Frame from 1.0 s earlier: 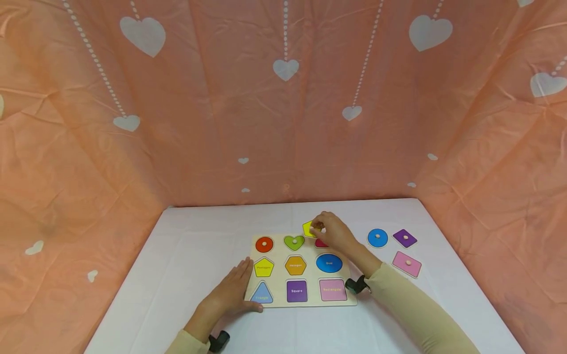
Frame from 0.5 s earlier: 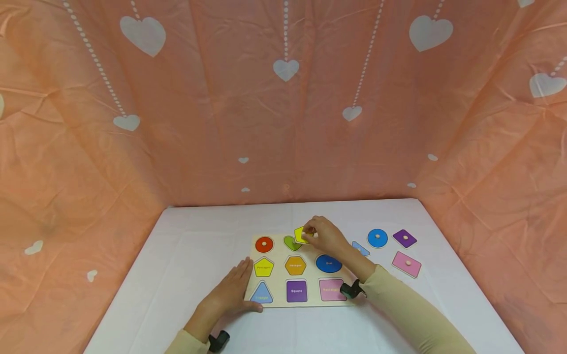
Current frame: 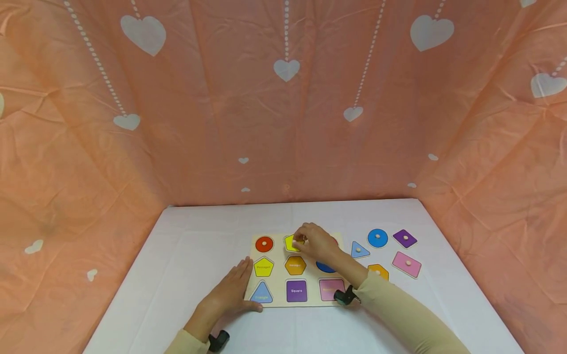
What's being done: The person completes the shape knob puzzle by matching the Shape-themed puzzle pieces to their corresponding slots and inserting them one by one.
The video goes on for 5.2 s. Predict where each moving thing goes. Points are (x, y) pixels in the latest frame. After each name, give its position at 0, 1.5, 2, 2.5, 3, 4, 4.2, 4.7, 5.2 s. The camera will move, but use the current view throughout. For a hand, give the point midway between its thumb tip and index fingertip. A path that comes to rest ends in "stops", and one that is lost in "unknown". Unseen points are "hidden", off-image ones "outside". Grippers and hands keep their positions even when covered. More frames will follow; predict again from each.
yellow pentagon puzzle piece: (294, 243) (270, 264) (265, 265) stops
right hand: (291, 245) (265, 264) (260, 265) (258, 267) (257, 267) (273, 263) (279, 261) (294, 257) (311, 256)

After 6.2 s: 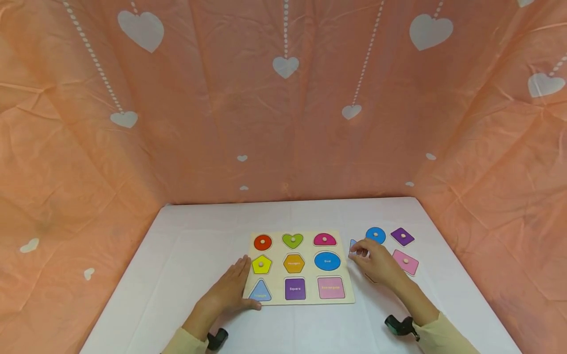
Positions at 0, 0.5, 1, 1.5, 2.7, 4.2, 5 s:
orange hexagon puzzle piece: (376, 272) (376, 272) (376, 272) (375, 272) (363, 267) (329, 264) (312, 264)
right hand: (347, 256) (365, 265) (373, 275) (371, 273) (359, 268) (325, 265) (308, 265)

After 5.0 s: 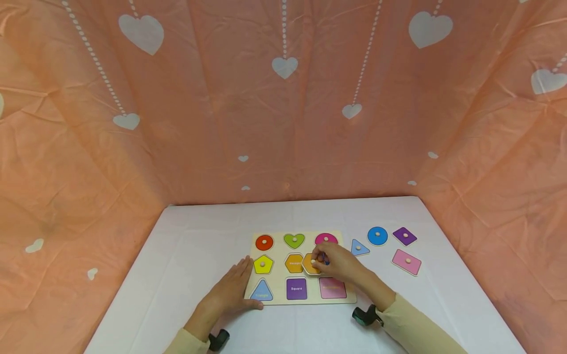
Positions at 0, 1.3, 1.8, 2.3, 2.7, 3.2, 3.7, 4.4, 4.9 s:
orange hexagon puzzle piece: (314, 264) (296, 261) stops
right hand: (310, 265) (292, 262) (291, 263) (291, 263) (291, 264) (291, 263) (296, 261) (312, 252) (328, 245)

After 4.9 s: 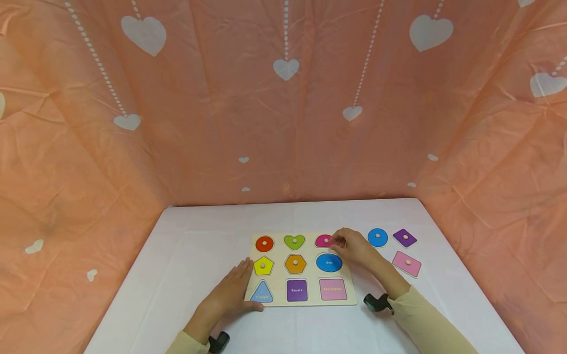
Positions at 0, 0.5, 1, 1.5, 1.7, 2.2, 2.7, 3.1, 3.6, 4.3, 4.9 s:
blue oval puzzle piece: (377, 238) (377, 238) (377, 238) (377, 238) (377, 238) (377, 237) (377, 237) (377, 237) (373, 235) (363, 239) (353, 244)
right hand: (328, 246) (349, 237) (367, 233) (376, 234) (377, 236) (375, 237) (375, 237) (374, 236) (371, 235) (361, 239) (351, 244)

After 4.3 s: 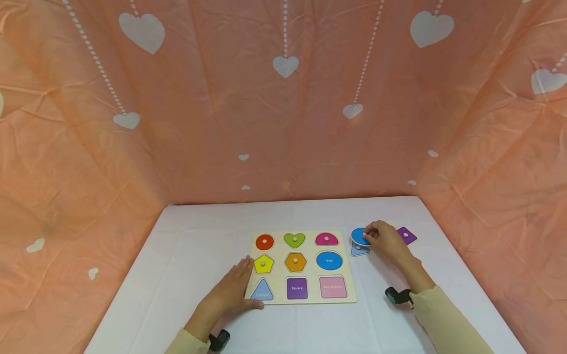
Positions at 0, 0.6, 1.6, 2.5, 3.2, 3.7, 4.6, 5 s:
blue oval puzzle piece: (363, 236) (353, 242) (335, 255) (329, 260) stops
right hand: (361, 236) (351, 241) (332, 256) (326, 261) (325, 260) (325, 260) (351, 239) (355, 246)

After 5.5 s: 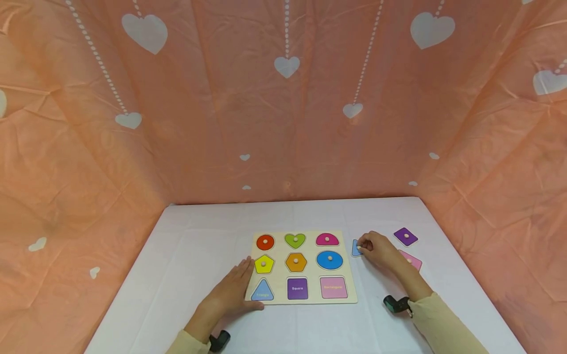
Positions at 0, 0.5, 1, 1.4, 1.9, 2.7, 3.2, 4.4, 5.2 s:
light blue triangle puzzle piece: (359, 249) (354, 246) (337, 248) (327, 252) (309, 257) (288, 267) (277, 275) (262, 290) (261, 291)
right hand: (355, 250) (351, 246) (335, 249) (325, 253) (307, 259) (286, 269) (273, 276) (258, 289) (257, 292)

